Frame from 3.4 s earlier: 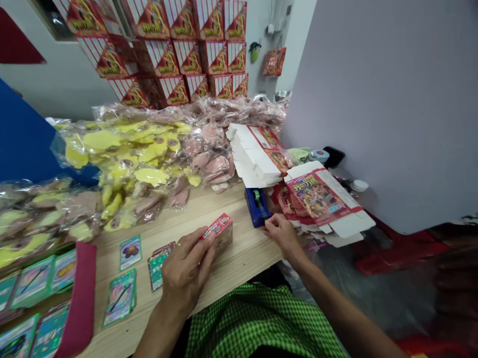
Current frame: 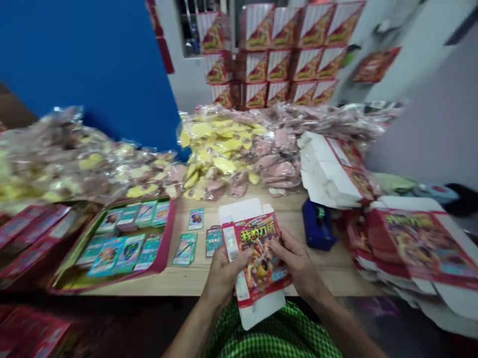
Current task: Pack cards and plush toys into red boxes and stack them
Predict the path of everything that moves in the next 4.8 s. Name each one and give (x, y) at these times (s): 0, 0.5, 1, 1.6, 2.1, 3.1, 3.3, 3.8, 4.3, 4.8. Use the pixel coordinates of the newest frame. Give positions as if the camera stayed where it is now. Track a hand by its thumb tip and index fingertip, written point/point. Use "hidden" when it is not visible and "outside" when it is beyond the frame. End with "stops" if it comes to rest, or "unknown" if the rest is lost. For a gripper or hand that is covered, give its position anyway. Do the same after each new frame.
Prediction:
red toy box: (256, 259) (266, 291) (262, 315) (253, 326) (251, 329) (277, 239) (272, 241) (271, 240) (266, 242) (266, 241)
left hand: (256, 253)/(253, 241) (244, 261)/(239, 248) (233, 273)/(228, 254) (235, 283)/(237, 273) (236, 291)/(238, 275) (264, 244)/(271, 239) (260, 245)/(269, 240) (257, 248)/(268, 241) (258, 247)/(261, 244) (259, 249)/(265, 240)
right hand: (269, 242)/(262, 242) (278, 256)/(271, 252) (266, 267)/(265, 255) (260, 279)/(265, 283) (263, 287)/(265, 295) (329, 235)/(329, 235) (325, 231)/(327, 235) (334, 253)/(336, 260) (272, 251)/(269, 215) (267, 243)/(268, 218)

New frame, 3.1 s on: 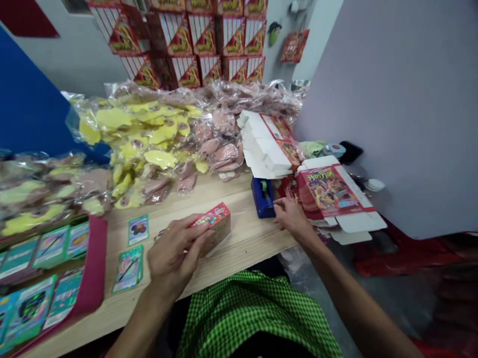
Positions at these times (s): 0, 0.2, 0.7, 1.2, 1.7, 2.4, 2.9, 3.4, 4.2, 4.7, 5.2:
red toy box: (212, 227) (212, 229) (210, 229) (204, 233) (205, 232) (208, 227) (194, 246) (224, 249) (208, 230) (211, 241) (212, 251)
bagged yellow plush toy: hidden hidden hidden hidden hidden hidden hidden hidden (242, 195) (234, 210) (233, 233)
left hand: (203, 235)/(207, 229) (204, 236)/(210, 229) (201, 240)/(209, 230) (200, 240)/(199, 237) (202, 242)/(202, 232) (210, 228)/(208, 223) (178, 227)/(176, 211) (179, 245)/(175, 239) (219, 251)/(188, 220) (220, 260)/(190, 222) (223, 264)/(193, 227)
right hand: (270, 204)/(271, 204) (267, 201)/(270, 205) (274, 218)/(276, 223) (212, 240)/(208, 204) (206, 234)/(211, 205) (208, 234)/(220, 200) (230, 217)/(232, 198) (168, 180)/(160, 159) (243, 181)/(240, 186) (234, 191)/(223, 204) (250, 204)/(234, 216)

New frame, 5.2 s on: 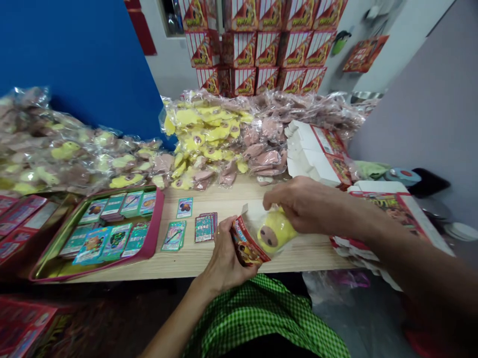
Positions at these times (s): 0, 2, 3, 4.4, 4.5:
red toy box: (249, 242) (243, 232) (243, 232) (243, 218) (243, 217)
teal picture card: (184, 207) (180, 200) (205, 224) hidden hidden
orange-backed card: hidden (206, 223) (219, 207) hidden hidden
left hand: (254, 258)/(237, 215) (184, 194)/(180, 194) (207, 221)/(200, 226) (227, 208)/(223, 202) (226, 212)/(230, 209)
right hand: (297, 209)/(278, 216) (215, 228)/(212, 235) (221, 207)/(224, 217) (268, 217)/(261, 204) (265, 214)/(256, 206)

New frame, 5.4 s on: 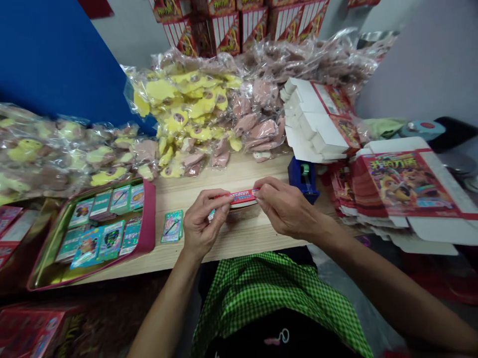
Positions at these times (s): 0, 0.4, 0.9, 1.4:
red toy box: (242, 200) (241, 203) (260, 198) (262, 198)
left hand: (227, 208)/(234, 200) (231, 210)/(244, 200) (254, 204)/(261, 198) (254, 207)/(264, 200)
right hand: (261, 200)/(258, 207) (265, 204)/(251, 207) (308, 187)/(309, 190) (309, 199)/(313, 209)

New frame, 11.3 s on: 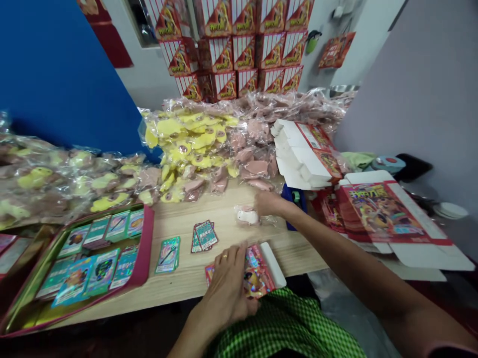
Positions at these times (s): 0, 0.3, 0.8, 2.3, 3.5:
red toy box: (250, 271) (233, 264) (229, 264) (257, 234) (253, 248)
bagged white plush toy: (247, 215) (246, 215) (264, 242) hidden hidden
small bunch of cards: hidden hidden hidden (201, 233) (264, 197)
left hand: (246, 299)/(247, 248) (238, 288)/(226, 245) (232, 288)/(226, 239) (169, 251)/(174, 248) (260, 224)/(251, 214)
right hand: (252, 210)/(255, 204) (251, 210)/(253, 209) (271, 228)/(254, 237) (205, 246)/(202, 246) (273, 195)/(261, 186)

